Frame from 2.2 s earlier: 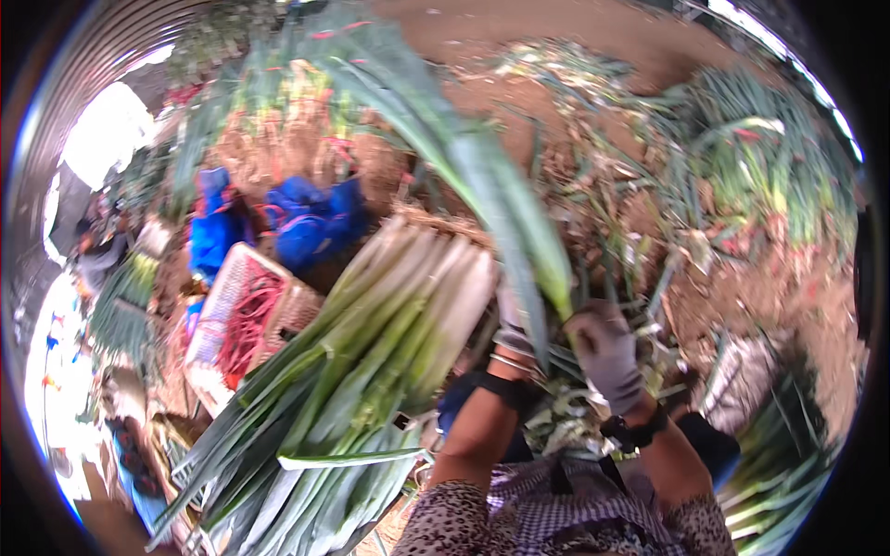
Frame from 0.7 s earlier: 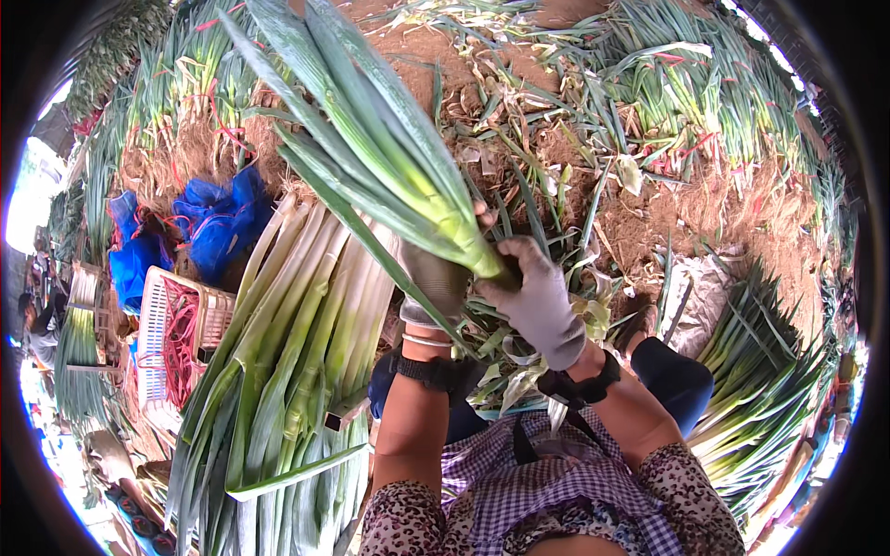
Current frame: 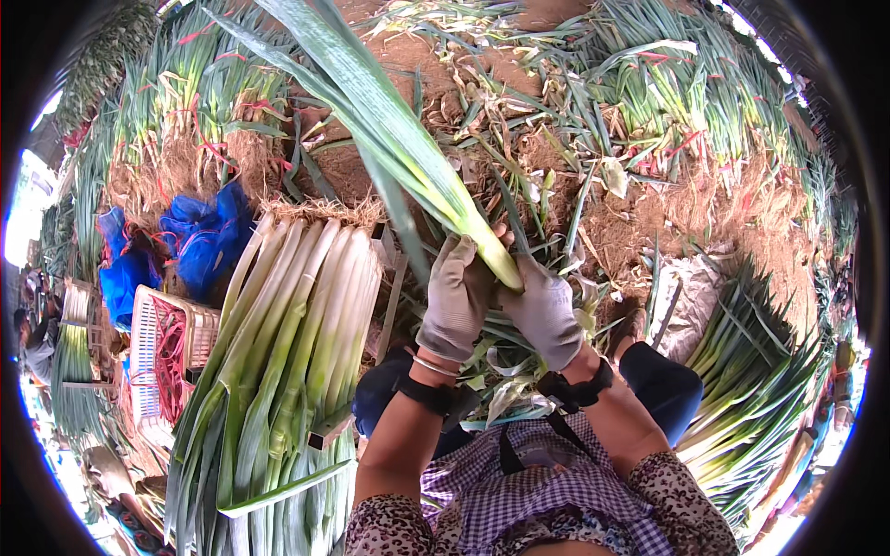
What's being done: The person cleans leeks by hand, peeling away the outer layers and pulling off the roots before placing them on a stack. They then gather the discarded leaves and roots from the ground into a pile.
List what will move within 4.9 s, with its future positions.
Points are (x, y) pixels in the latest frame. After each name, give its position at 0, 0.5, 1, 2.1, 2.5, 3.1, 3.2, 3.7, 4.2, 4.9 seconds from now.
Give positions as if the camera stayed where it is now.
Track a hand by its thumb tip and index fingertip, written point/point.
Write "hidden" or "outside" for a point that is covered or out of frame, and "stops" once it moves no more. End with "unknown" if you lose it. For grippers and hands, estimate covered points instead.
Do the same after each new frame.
leek with long green leaves and white stalk: (452, 208) (444, 209) (444, 216) (456, 222) (451, 217) (450, 222) (445, 222) (424, 227) (416, 214) (467, 204)
left hand: (470, 242)/(484, 223) (479, 271)/(487, 226) (458, 232)/(463, 214) (467, 240)/(464, 216) (458, 235)/(452, 204) (466, 235)/(455, 217) (462, 231)/(445, 212) (448, 233)/(430, 212) (428, 208)/(428, 198) (507, 234)/(504, 242)
right hand: (499, 290)/(512, 270) (501, 289)/(512, 261) (482, 273)/(502, 249) (482, 252)/(491, 242) (478, 276)/(490, 244) (500, 294)/(506, 284) (506, 303)/(511, 290) (502, 304)/(502, 293) (519, 359)/(525, 336) (549, 319)/(527, 327)

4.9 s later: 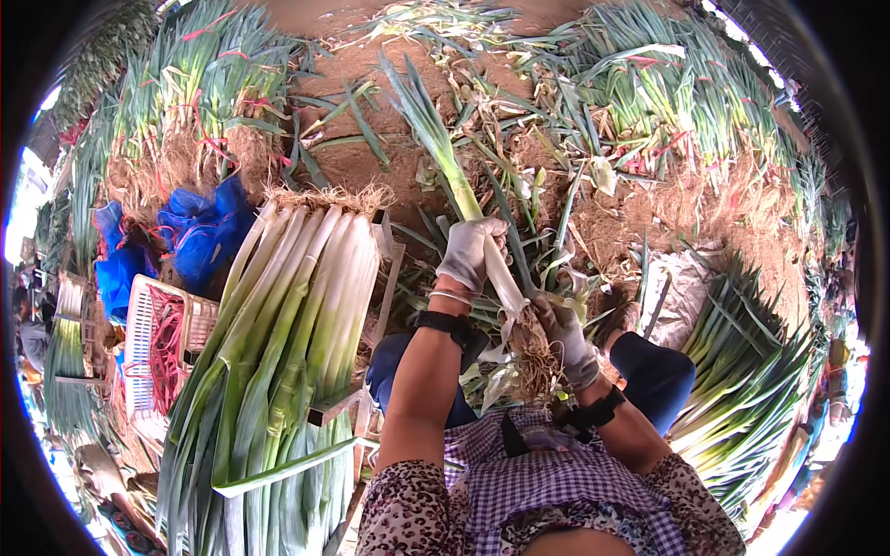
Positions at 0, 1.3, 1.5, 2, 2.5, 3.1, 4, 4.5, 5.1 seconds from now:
leek with long green leaves and white stalk: (463, 192) (450, 200) (460, 201) (456, 221) (413, 227) (439, 231) (445, 235) (441, 242) (461, 240)
left hand: (501, 220)/(498, 228) (484, 207)/(479, 217) (489, 214)/(485, 222) (485, 231)/(478, 234) (441, 217)/(440, 230) (461, 214)/(462, 221) (465, 223)/(480, 236) (464, 237)/(470, 254) (486, 249)/(483, 260)
right hand: (542, 299)/(521, 308) (516, 308)/(510, 303) (506, 311)/(504, 311) (500, 325)/(499, 324) (526, 352)/(511, 331) (516, 263)/(524, 259) (524, 298)/(515, 275) (520, 326)/(511, 303) (571, 287)/(568, 275)

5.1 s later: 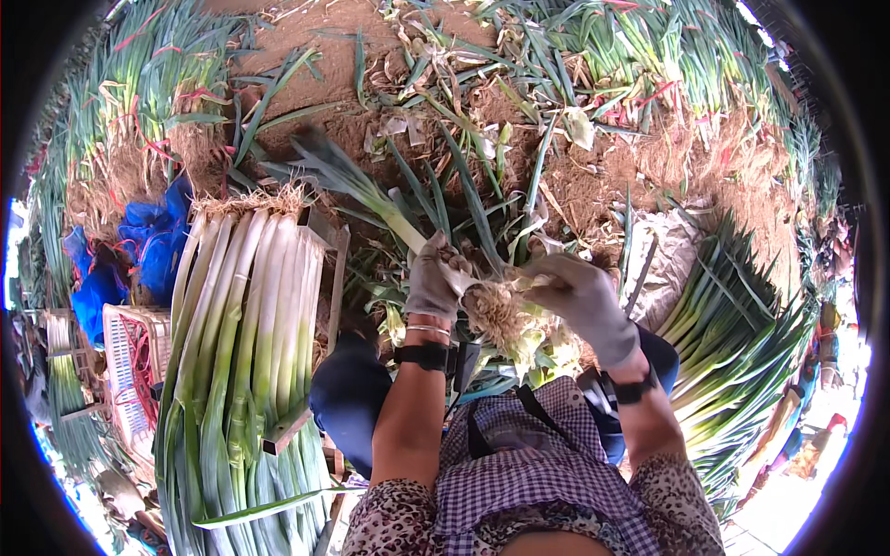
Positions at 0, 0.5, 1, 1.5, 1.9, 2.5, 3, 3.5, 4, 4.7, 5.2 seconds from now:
leek with long green leaves and white stalk: (405, 229) (409, 226) (425, 227) (442, 233) (447, 230) (426, 205) (428, 223) (439, 225) (445, 231) (405, 211) (386, 195)
left hand: (440, 231)/(438, 244) (441, 237)/(440, 252) (456, 243)/(452, 258) (479, 256)/(477, 266) (484, 248)/(479, 266) (462, 203)/(462, 221) (476, 223)/(480, 231) (482, 231)/(487, 238) (489, 240)/(489, 249) (451, 219)/(453, 227) (429, 193)/(429, 202)
right hand: (536, 286)/(533, 270) (482, 289)/(488, 283) (491, 302)/(473, 300) (519, 330)/(501, 319) (520, 349)/(508, 336) (495, 299)/(484, 277) (515, 304)/(509, 278) (541, 299)/(534, 288) (553, 298)/(547, 294) (604, 321)/(597, 323) (518, 259)/(507, 227)

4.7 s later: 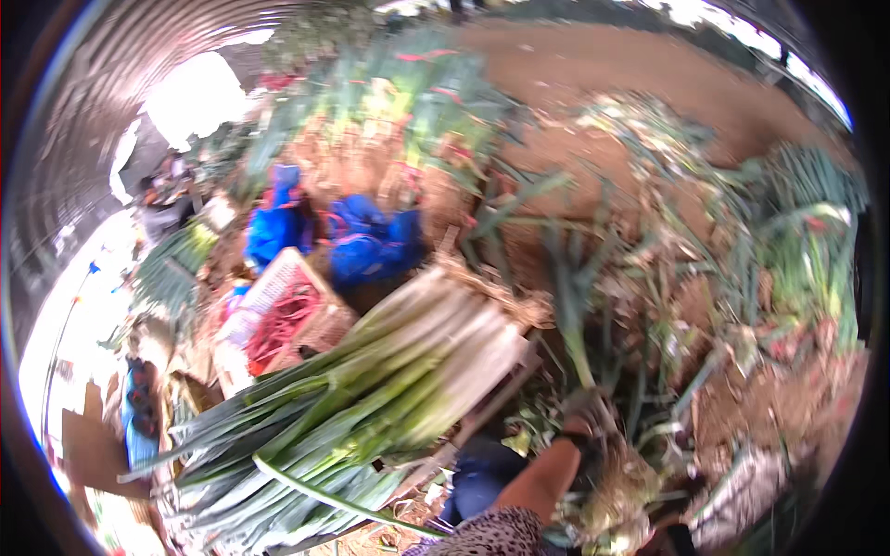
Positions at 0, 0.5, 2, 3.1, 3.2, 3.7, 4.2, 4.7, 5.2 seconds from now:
leek with long green leaves and white stalk: (580, 364) (572, 344) (593, 363) (596, 367) (595, 366) (600, 369) (586, 347) (607, 359) (594, 335)
left hand: (608, 387)/(606, 394) (603, 359)/(600, 365) (614, 398)/(611, 404) (619, 389)/(612, 398) (619, 389)/(611, 398) (621, 397)/(609, 406) (602, 359)/(597, 371) (631, 376)/(626, 386) (591, 323)/(603, 328)
right hand: (673, 516)/(667, 515) (647, 440)/(653, 413) (584, 465)/(588, 467) (631, 472)/(640, 450) (617, 467)/(624, 443) (599, 466)/(600, 461) (616, 505)/(614, 497) (619, 455)/(641, 442) (631, 491)/(633, 474)

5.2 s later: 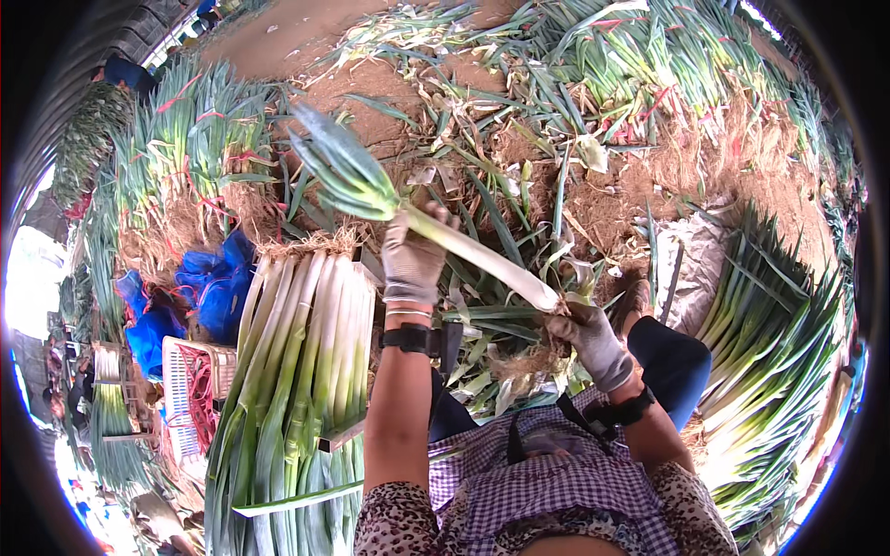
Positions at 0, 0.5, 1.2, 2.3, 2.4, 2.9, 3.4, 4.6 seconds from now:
leek with long green leaves and white stalk: (406, 217) (371, 232) (386, 237) (381, 238) (389, 240) (359, 246) (377, 241) (373, 242)
left hand: (400, 209)/(416, 206) (368, 231)/(377, 207) (379, 240)/(400, 208) (375, 250)/(394, 215) (379, 252)/(399, 212) (349, 252)/(368, 220) (361, 224)/(375, 222) (357, 231)/(352, 215)
right hand: (548, 324)/(542, 309) (559, 273)/(558, 258) (436, 240)/(446, 236) (534, 246)/(527, 251) (442, 272)/(456, 243) (545, 282)/(543, 262) (502, 305)/(510, 288) (547, 318)/(557, 286)

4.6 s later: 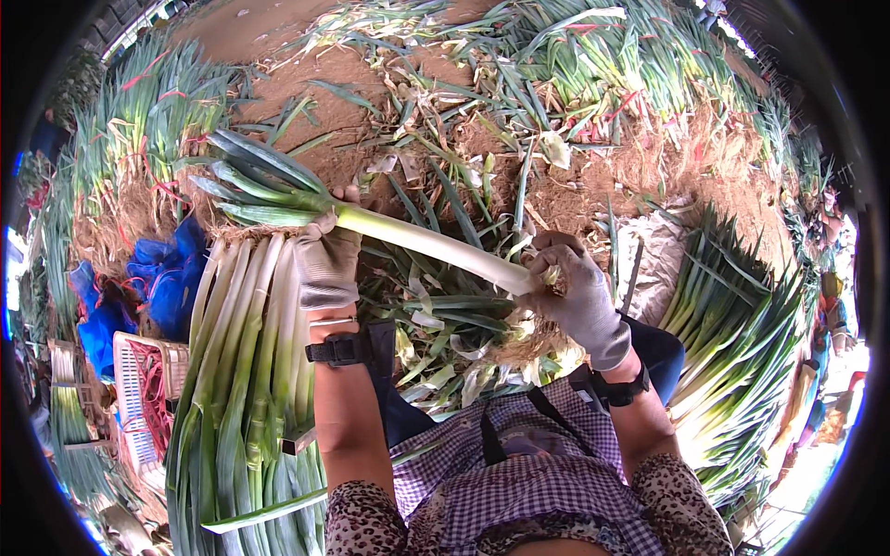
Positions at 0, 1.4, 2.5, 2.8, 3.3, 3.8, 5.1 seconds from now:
leek with long green leaves and white stalk: (345, 217) (359, 225) (355, 234) (349, 237) (348, 233) (406, 259) (421, 275)
left hand: (326, 206)/(322, 190) (352, 195)/(351, 197) (355, 203)/(351, 203) (350, 199)/(339, 201) (336, 198)/(307, 203) (422, 250)/(419, 255) (426, 260)/(430, 272)
right hand: (526, 301)/(537, 267) (503, 316)/(513, 297) (518, 348)/(531, 332) (536, 362)/(551, 347) (494, 334)/(497, 273) (484, 348)/(496, 308) (536, 323)/(532, 314)

